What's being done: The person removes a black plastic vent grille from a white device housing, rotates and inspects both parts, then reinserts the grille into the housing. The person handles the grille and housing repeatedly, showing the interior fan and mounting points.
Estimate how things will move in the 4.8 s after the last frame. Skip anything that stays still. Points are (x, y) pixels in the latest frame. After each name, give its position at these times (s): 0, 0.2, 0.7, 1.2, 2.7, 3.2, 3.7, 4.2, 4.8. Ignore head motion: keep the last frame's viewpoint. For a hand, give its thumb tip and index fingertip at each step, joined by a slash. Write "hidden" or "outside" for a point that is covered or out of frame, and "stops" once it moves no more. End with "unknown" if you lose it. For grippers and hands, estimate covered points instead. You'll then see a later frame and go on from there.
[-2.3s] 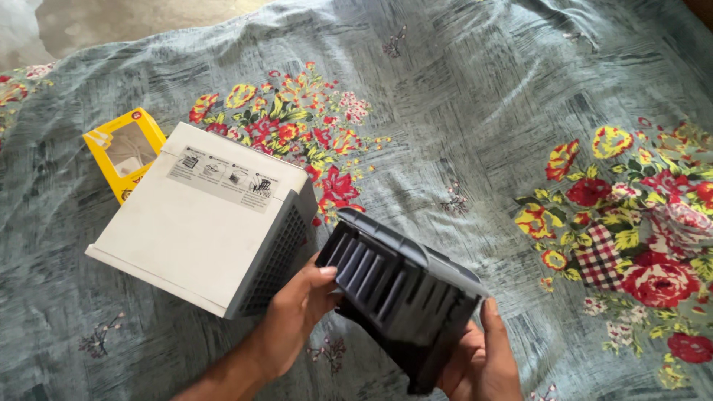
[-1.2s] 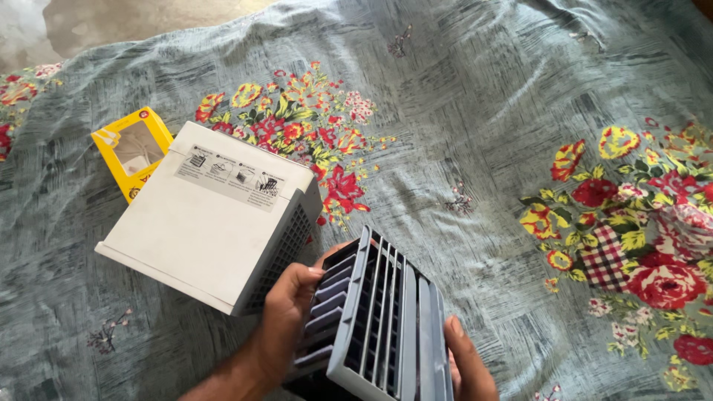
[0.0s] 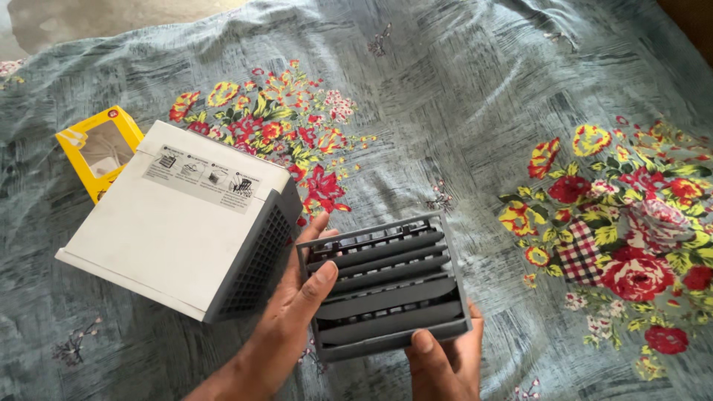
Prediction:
left hand: (325, 265)/(326, 221) (325, 264)/(324, 214) (325, 319)/(321, 205) (324, 319)/(320, 209) (312, 255)/(336, 225) (323, 252)/(330, 223) (321, 253)/(333, 224) (314, 248)/(336, 228) (324, 261)/(333, 229)
right hand: (427, 332)/(454, 289) (434, 327)/(442, 284) (422, 319)/(428, 274) (429, 307)/(429, 272) (482, 297)/(453, 284) (457, 243)/(420, 245) (454, 242)/(423, 246) (460, 241)/(434, 244) (422, 257)/(416, 233)

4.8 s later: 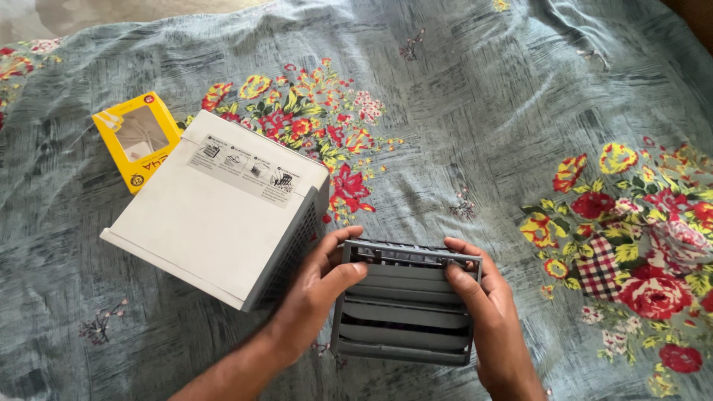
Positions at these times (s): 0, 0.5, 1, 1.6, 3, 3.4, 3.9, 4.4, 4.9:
black plastic vent grille cartridge: (407, 302) (407, 301) (407, 302) (424, 280) (404, 273) (396, 278) (398, 284) (399, 284) (408, 262)
left hand: (357, 268)/(363, 234) (354, 270)/(361, 230) (356, 264)/(359, 227) (343, 251)/(347, 228) (345, 252)/(338, 216) (351, 268)/(339, 209) (354, 270)/(344, 212) (355, 268)/(344, 212) (381, 285)/(336, 214)
right hand: (455, 270)/(445, 245) (458, 273)/(445, 244) (460, 267)/(446, 245) (503, 253)/(468, 252) (479, 261)/(438, 270) (454, 283)/(431, 260) (420, 291)/(430, 268) (426, 280)/(429, 264) (462, 275)/(467, 232)

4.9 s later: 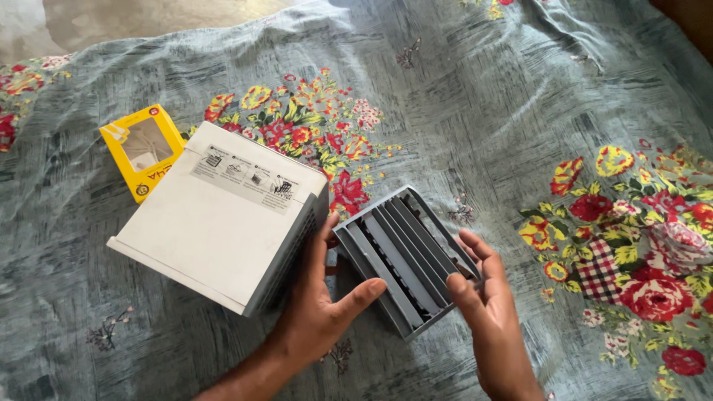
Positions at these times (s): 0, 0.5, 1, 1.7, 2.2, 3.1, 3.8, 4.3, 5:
black plastic vent grille cartridge: (407, 263) (411, 262) (409, 262) (430, 304) (417, 274) (415, 261) (408, 262) (406, 263) (404, 267)
left hand: (380, 286)/(336, 218) (387, 283)/(358, 242) (382, 278)/(362, 247) (372, 298)/(380, 246) (344, 261)/(368, 224) (357, 265)/(358, 250) (372, 280)/(353, 254) (388, 294)/(351, 252) (378, 279)/(350, 260)
right hand: (458, 274)/(464, 233) (416, 328)/(480, 224) (415, 322)/(476, 222) (501, 260)/(475, 250) (508, 258)/(433, 280) (445, 278)/(445, 306) (421, 291)/(425, 298) (406, 288)/(424, 285) (435, 275)/(430, 293)

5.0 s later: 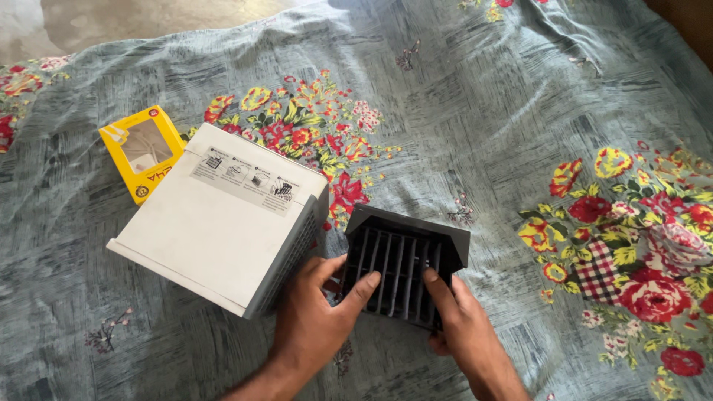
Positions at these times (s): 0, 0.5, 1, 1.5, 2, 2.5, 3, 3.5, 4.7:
black plastic vent grille cartridge: (401, 266) (420, 270) (425, 265) (412, 237) (415, 222) (413, 223) (412, 221) (412, 221) (416, 228)
left hand: (376, 279)/(347, 260) (399, 325)/(373, 251) (402, 341)/(404, 272) (376, 271)/(391, 219) (388, 257)/(400, 218) (385, 253)/(400, 217) (383, 251)/(401, 215) (381, 252)/(399, 216) (384, 266)/(387, 212)
right hand: (432, 274)/(427, 292) (467, 278)/(479, 276) (411, 343)/(437, 275) (423, 276)/(429, 232) (409, 254)/(420, 219) (413, 255)/(433, 217) (410, 258)/(419, 220) (412, 255)/(441, 207) (402, 268)/(436, 218)

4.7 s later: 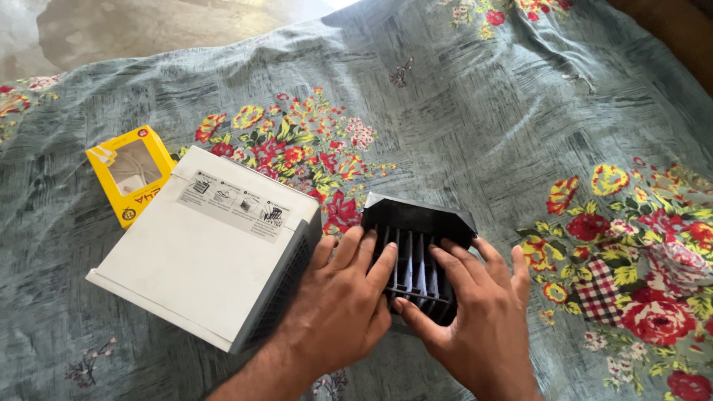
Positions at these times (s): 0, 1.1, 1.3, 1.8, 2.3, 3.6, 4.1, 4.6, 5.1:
black plastic vent grille cartridge: (417, 261) (416, 270) (420, 270) (429, 276) (428, 278) (432, 258) (415, 251) (421, 258) (421, 259)
left hand: (382, 301)/(385, 243) (385, 269)/(363, 207) (374, 259)/(365, 212) (371, 257)/(374, 221) (372, 261)/(371, 222) (362, 286)/(353, 254) (368, 270)/(363, 224) (376, 276)/(365, 231) (381, 274)/(365, 231)
right hand: (401, 304)/(438, 250) (407, 311)/(441, 260) (428, 309)/(455, 264) (471, 284)/(490, 290) (480, 281)/(504, 259) (435, 300)/(440, 292) (431, 303)/(490, 239) (447, 293)/(481, 237) (449, 291)/(482, 236)

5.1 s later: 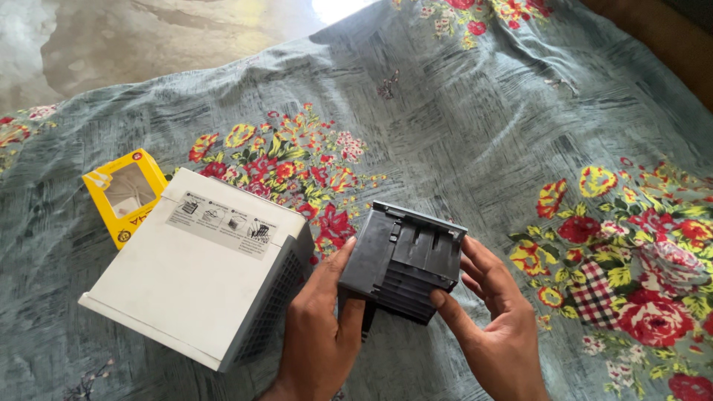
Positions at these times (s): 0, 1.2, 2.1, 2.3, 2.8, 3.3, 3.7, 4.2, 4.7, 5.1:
black plastic vent grille cartridge: (404, 264) (403, 294) (404, 298) (405, 297) (406, 265) (441, 344) outside outside outside outside
left hand: (364, 281)/(348, 240) (352, 266)/(351, 246) (346, 268)/(341, 248) (343, 270)/(342, 253) (332, 268)/(337, 255) (333, 317)/(339, 288) (295, 388)/(297, 346) (343, 362)/(368, 340) (173, 335)/(216, 287) (162, 296)/(105, 252)
right hand: (433, 295)/(465, 238) (443, 288)/(453, 247) (431, 296)/(445, 261) (431, 295)/(445, 264) (447, 314)/(507, 240) outside/(538, 285) outside/(479, 355) outside/(530, 389) outside outside/(517, 392)

